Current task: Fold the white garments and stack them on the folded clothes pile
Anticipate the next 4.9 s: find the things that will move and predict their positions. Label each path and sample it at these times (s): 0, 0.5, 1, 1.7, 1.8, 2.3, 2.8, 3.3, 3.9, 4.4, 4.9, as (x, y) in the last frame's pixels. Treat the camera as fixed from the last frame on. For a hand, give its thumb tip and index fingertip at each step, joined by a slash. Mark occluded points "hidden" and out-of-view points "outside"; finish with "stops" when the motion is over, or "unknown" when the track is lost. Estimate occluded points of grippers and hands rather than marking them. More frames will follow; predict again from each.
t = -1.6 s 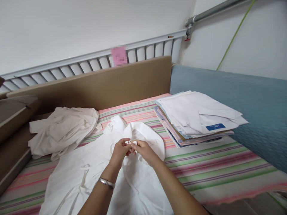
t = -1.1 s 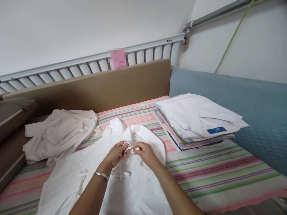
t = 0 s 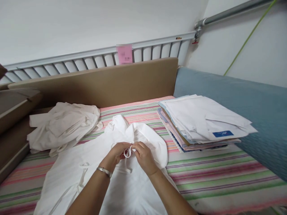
left hand: (134, 144)/(132, 148) (130, 132)/(128, 134) (132, 127)/(130, 130) (127, 152)/(125, 152) (125, 150)/(124, 152) (117, 150)/(118, 151) (117, 150)/(118, 150) (107, 147)/(107, 148) (108, 150)/(108, 149) (133, 142)/(130, 146) (133, 139)/(130, 144)
right hand: (137, 150)/(131, 149) (131, 163)/(130, 168) (135, 172)/(133, 177) (140, 150)/(140, 152) (140, 149)/(140, 149) (139, 155)/(137, 157) (134, 152)/(136, 151) (136, 152)/(136, 153) (139, 150)/(139, 151) (141, 152)/(140, 151) (141, 150)/(141, 151)

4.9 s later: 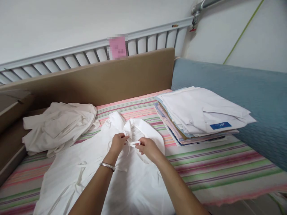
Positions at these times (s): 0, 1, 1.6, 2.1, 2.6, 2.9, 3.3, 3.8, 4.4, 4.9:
left hand: (129, 136)/(126, 141) (130, 132)/(128, 137) (131, 132)/(130, 136) (123, 161)/(121, 159) (121, 162)/(123, 165) (112, 164)/(114, 166) (112, 161)/(114, 164) (131, 163)/(131, 166) (115, 151)/(115, 153) (111, 160)/(111, 163)
right hand: (137, 146)/(138, 147) (131, 150)/(131, 154) (128, 154)/(130, 159) (139, 141)/(141, 145) (132, 149)/(132, 149) (135, 145)/(136, 149) (131, 149)/(134, 150) (136, 142)/(135, 146) (125, 159)/(123, 153) (149, 153)/(150, 153)

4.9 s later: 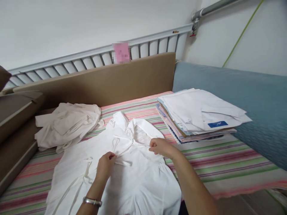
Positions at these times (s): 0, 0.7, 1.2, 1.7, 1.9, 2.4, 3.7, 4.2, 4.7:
left hand: (116, 155)/(116, 158) (131, 151)/(131, 153) (134, 152)/(137, 158) (135, 147)/(133, 148) (126, 147)/(127, 146) (134, 143)/(137, 143) (123, 139)/(124, 139) (118, 137)/(120, 137) (107, 137)/(110, 137)
right hand: (151, 149)/(152, 149) (139, 142)/(137, 142) (136, 143)/(135, 144) (136, 146)/(134, 139) (137, 146)/(135, 145) (138, 145)/(138, 148) (136, 139)/(135, 142) (132, 142)/(133, 143) (132, 142)/(133, 144)

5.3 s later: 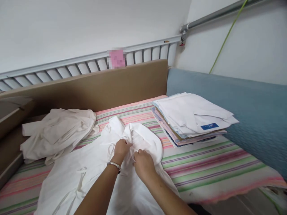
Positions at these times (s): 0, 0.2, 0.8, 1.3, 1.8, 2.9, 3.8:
white blouse with front ties: (107, 171) (108, 171) (107, 171) (107, 170) (107, 171) (108, 172) (103, 178)
left hand: (131, 145)/(128, 147) (129, 144)/(128, 147) (130, 143)/(128, 147) (131, 143)/(127, 146) (132, 142)/(128, 145) (131, 140)/(133, 142) (126, 167)/(126, 160)
right hand: (135, 162)/(136, 159) (134, 158)/(134, 161) (131, 156)/(129, 161) (139, 158)/(132, 154) (133, 162)/(131, 163) (134, 165)/(131, 166) (142, 162)/(139, 158)

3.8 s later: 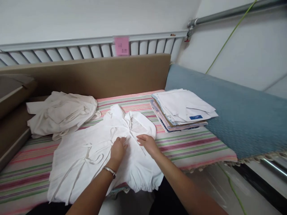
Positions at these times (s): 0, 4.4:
right hand: (139, 140)/(136, 137) (143, 125)/(140, 121)

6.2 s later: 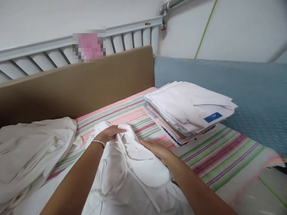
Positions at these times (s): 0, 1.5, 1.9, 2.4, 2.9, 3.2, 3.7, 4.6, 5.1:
white blouse with front ties: (103, 185) (100, 196) (100, 195) (101, 193) (100, 194) (99, 196) (99, 194) (102, 212) outside
left hand: (125, 131)/(126, 129) (123, 138)/(128, 131) (123, 135)/(124, 134) (127, 132)/(126, 125) (118, 141)/(116, 135) (115, 135)/(115, 138) (132, 150)/(126, 137) outside unknown
right hand: (139, 141)/(138, 150) (142, 150)/(142, 149) (145, 147)/(144, 145) (150, 140)/(149, 136) (130, 131)/(128, 130) (131, 132)/(129, 131) (131, 132)/(129, 130) outside/(194, 214) outside

